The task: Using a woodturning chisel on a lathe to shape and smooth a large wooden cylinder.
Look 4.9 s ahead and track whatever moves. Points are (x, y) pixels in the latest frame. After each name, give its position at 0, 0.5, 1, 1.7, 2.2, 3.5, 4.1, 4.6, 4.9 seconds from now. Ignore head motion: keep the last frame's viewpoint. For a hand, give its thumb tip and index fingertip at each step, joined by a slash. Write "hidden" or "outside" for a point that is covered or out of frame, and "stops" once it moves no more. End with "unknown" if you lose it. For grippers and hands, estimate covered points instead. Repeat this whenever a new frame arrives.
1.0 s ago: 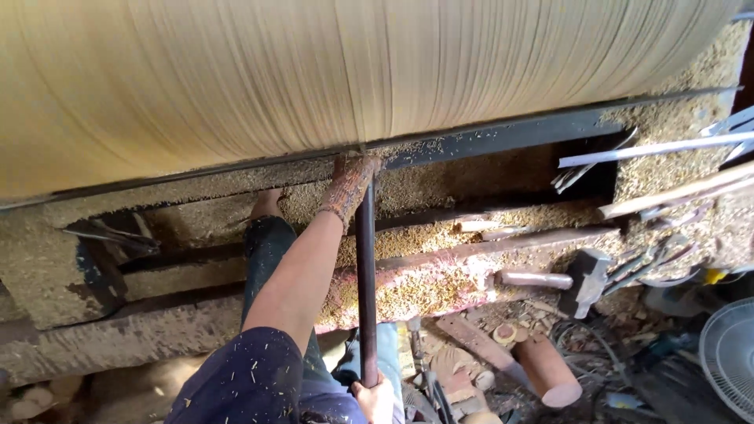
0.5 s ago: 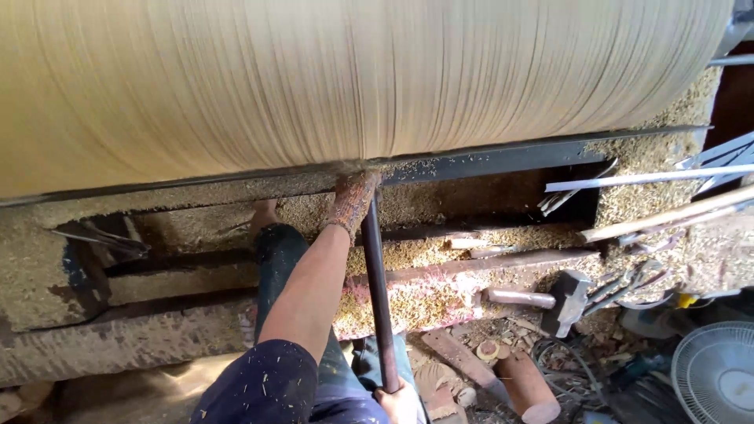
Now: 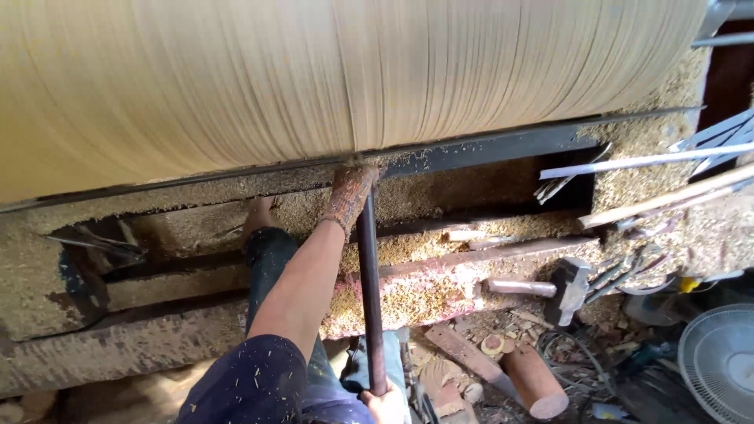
long dark-handled woodturning chisel: (370, 280) (378, 276) (388, 274) (367, 281) (368, 281) (370, 282) (367, 279) stops
left hand: (371, 169)/(369, 181) (377, 164)/(374, 185) (374, 163)/(375, 173) (377, 166)/(379, 180) (384, 169)/(376, 172) (383, 168)/(380, 182) (383, 171)/(382, 187) stops
right hand: (363, 394)/(370, 388) (374, 380)/(379, 374) (390, 377)/(395, 371) (356, 388)/(360, 383) (357, 393)/(361, 388) (367, 393)/(369, 388) (352, 396)/(356, 388) (351, 399)/(353, 389) (347, 399)/(347, 389)

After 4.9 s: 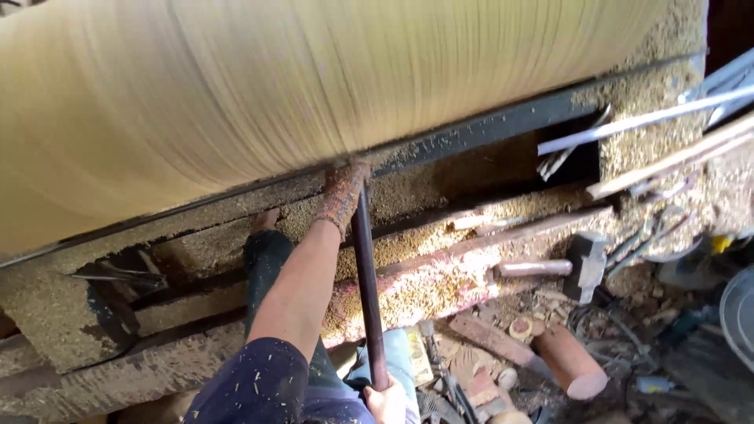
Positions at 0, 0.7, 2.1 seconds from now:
long dark-handled woodturning chisel: (366, 279) (382, 275) (397, 275)
left hand: (369, 171)/(368, 180) (350, 176)/(355, 177) (374, 167)/(376, 176)
right hand: (368, 396)/(368, 386) (395, 384)/(391, 376) (422, 384)/(427, 383)

